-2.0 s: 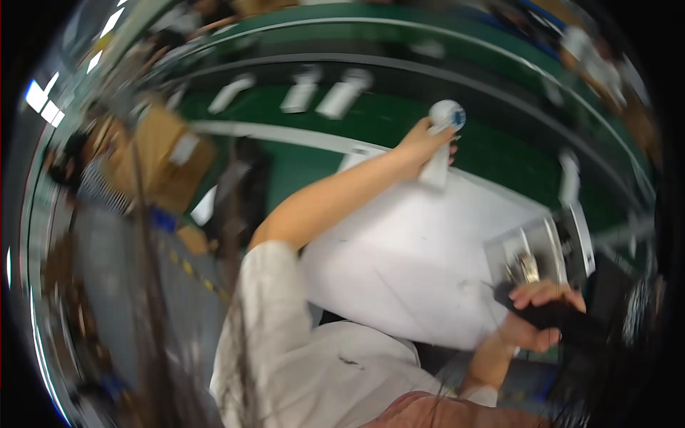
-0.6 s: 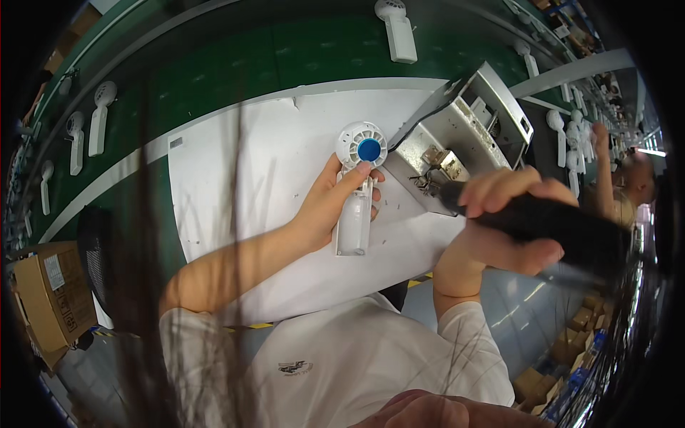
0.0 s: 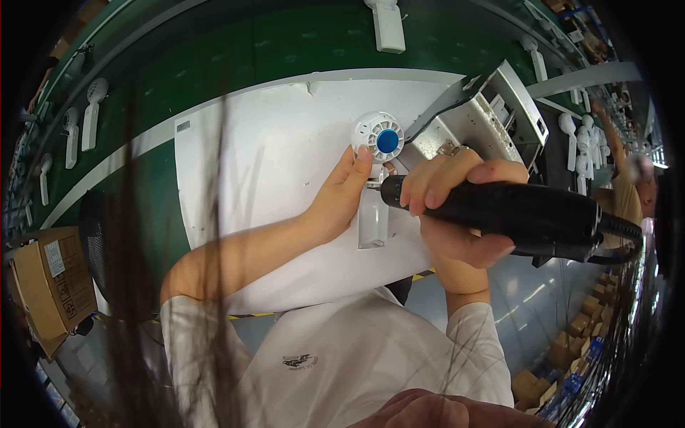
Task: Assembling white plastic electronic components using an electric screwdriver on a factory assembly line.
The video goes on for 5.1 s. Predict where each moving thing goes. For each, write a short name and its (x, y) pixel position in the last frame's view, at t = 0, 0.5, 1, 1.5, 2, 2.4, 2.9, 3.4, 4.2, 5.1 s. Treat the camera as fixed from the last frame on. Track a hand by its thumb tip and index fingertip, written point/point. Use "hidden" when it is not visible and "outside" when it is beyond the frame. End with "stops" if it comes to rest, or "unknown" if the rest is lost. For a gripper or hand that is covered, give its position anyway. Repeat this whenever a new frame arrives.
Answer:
black electric screwdriver: (498, 214) (488, 186) (576, 214) (554, 222) (500, 191) (492, 186) (547, 200) (494, 173) (556, 212) (509, 187)
white handheld fan with blue hub: (375, 180) (380, 176) (262, 19) (173, 53) stops
white handheld fan with blue hub: (386, 24) (386, 24) (386, 24) (439, 86) (406, 156) (402, 157) (407, 160) (401, 164) (243, 42) (243, 42)
white handheld fan with blue hub: (534, 58) (534, 58) (534, 58) (534, 58) (534, 58) (534, 58) (534, 58) (534, 58) (534, 58) (428, 150)
left hand: (364, 148)/(384, 155) (360, 143)/(390, 155) (282, 19)/outside (392, 76)/(384, 67) (388, 142)/(395, 139) (391, 145)/(394, 136) (386, 138)/(396, 139) (382, 138)/(397, 141) (418, 30)/(432, 11) (384, 138)/(394, 140)
right hand: (502, 277)/(484, 164) (492, 245)/(444, 150) (562, 230)/(548, 164) (568, 270)/(558, 194) (513, 249)/(493, 160) (498, 232)/(472, 152) (565, 246)/(541, 164) (498, 215)/(468, 140) (558, 231)/(532, 169) (531, 244)/(507, 158)

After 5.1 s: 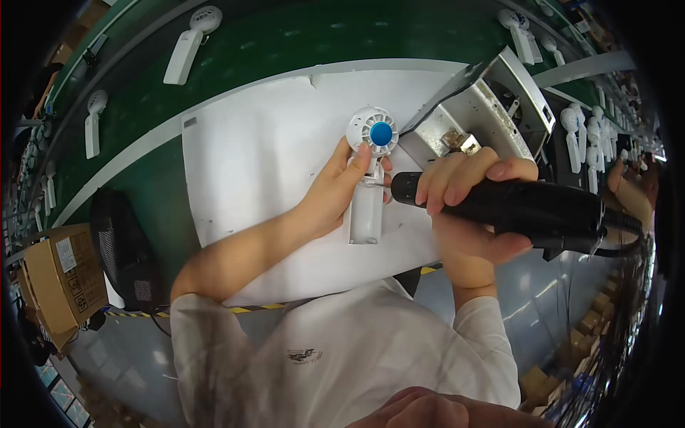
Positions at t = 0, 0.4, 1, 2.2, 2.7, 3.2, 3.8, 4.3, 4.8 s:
black electric screwdriver: (503, 209) (484, 198) (481, 187) (478, 191) (563, 237) (555, 211) (511, 196) (495, 171) (491, 156)
white handheld fan with blue hub: (368, 175) (371, 175) (373, 174) (373, 183) (305, 21) (246, 40) stops
white handheld fan with blue hub: (516, 34) (516, 34) (516, 34) (516, 34) (516, 34) (407, 3) (385, 166) (392, 163) (393, 161)
left hand: (363, 141)/(378, 141) (372, 145)/(383, 139) (376, 147)/(383, 135) (375, 148)/(391, 142) (298, 12)/outside (428, 23)/outside (382, 133)/(390, 130) (392, 130)/(397, 124) (393, 128)/(396, 121)
right hand: (524, 285)/(504, 169) (520, 258)/(480, 159) (494, 245)/(463, 150) (466, 241)/(446, 158) (553, 251)/(554, 169) (588, 255)/(550, 177) (545, 263)/(510, 167) (532, 221)/(491, 143) (530, 191)/(483, 129)

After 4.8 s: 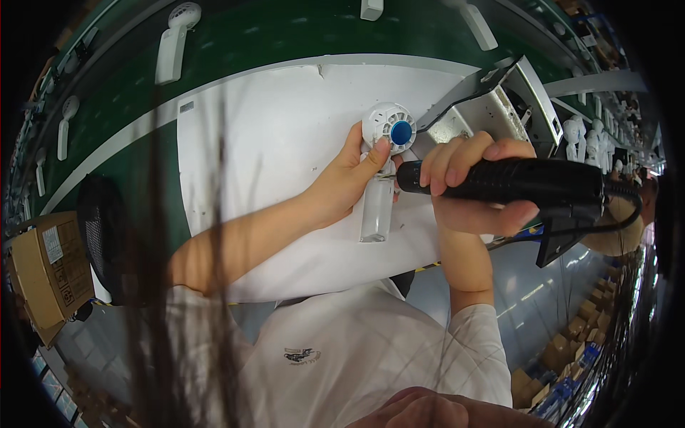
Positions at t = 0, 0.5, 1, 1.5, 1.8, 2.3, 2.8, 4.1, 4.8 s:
black electric screwdriver: (503, 183) (509, 172) (524, 197) (515, 167) (506, 170) (497, 170) (556, 216) (539, 207) (502, 191)
white handheld fan with blue hub: (381, 172) (380, 169) (392, 165) (401, 160) (396, 160) (392, 160) (295, 3) (163, 69) (163, 69)
white handheld fan with blue hub: (476, 24) (476, 24) (476, 24) (476, 24) (476, 24) (476, 24) (476, 24) outside (395, 164)
left hand: (383, 135)/(388, 126) (378, 133)/(386, 127) (389, 129)/(398, 127) (397, 126)/(404, 123) (392, 127)/(400, 121) (389, 126)/(396, 122) (308, 4)/outside outside (401, 141)/(400, 122)
right hand: (546, 230)/(496, 147) (540, 240)/(495, 140) (568, 258)/(524, 164) (551, 225)/(506, 137) (541, 232)/(495, 138) (523, 233)/(469, 144) (545, 244)/(537, 165) (566, 260)/(541, 183) (526, 245)/(496, 165)

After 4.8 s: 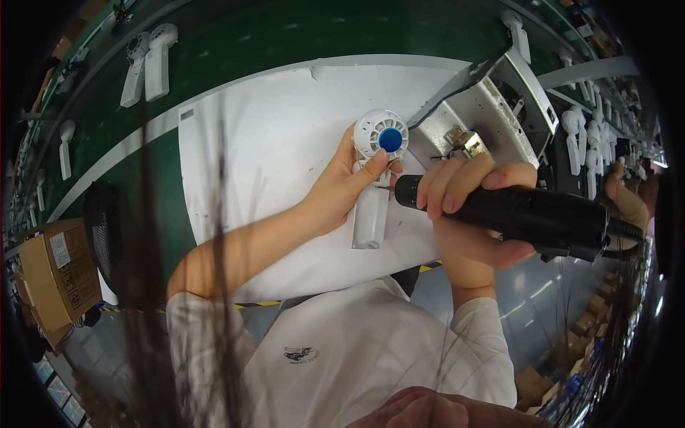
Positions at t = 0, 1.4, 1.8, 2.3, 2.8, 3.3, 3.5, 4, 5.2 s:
black electric screwdriver: (505, 213) (505, 180) (491, 184) (561, 173) (527, 176) (532, 184) (522, 175) (513, 168) (511, 153)
white handheld fan with blue hub: (374, 180) (396, 170) (390, 172) (327, 9) (277, 20) stops
white handheld fan with blue hub: (517, 35) (517, 35) (517, 35) (517, 35) (431, 8) (411, 150) (415, 157) (419, 160) (429, 154)
left hand: (383, 149)/(383, 127) (386, 132)/(397, 122) (382, 134)/(394, 125) (307, 8)/outside (423, 24)/(419, 10) (405, 124)/(403, 124) (412, 126)/(412, 128) (421, 134)/(418, 126) (417, 135)/(419, 130)
right hand: (534, 282)/(498, 178) (532, 236)/(488, 149) (517, 225)/(464, 144) (563, 189)/(536, 135) (539, 205)/(505, 149) (567, 234)/(554, 160) (553, 226)/(531, 149) (533, 207)/(502, 142) (529, 188)/(487, 125)

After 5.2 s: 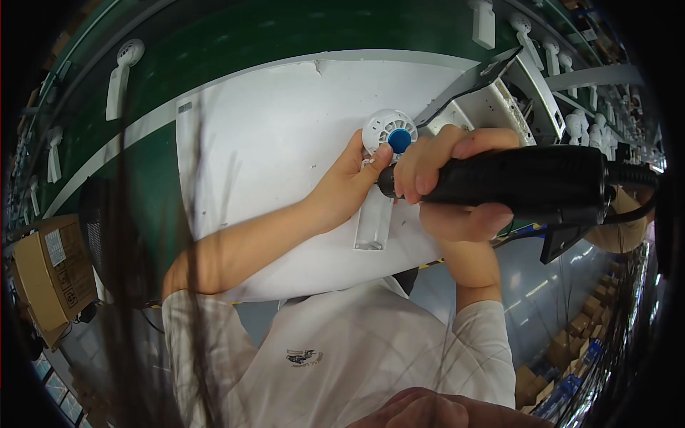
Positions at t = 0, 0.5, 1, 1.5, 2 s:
black electric screwdriver: (498, 183) (578, 223) (562, 240) (557, 248) (503, 197)
white handheld fan with blue hub: (380, 180) (371, 71) outside stops
white handheld fan with blue hub: (483, 21) (483, 21) (449, 6) (405, 152) (386, 170)
left hand: (385, 144)/(394, 137) (356, 69)/(315, 30) (468, 36)/(464, 20) (394, 113)/(385, 105) (394, 135)/(388, 119)
right hand: (517, 241)/(468, 139) (597, 285)/(599, 187) (568, 301)/(552, 203) (578, 310)/(577, 221) (517, 261)/(494, 158)

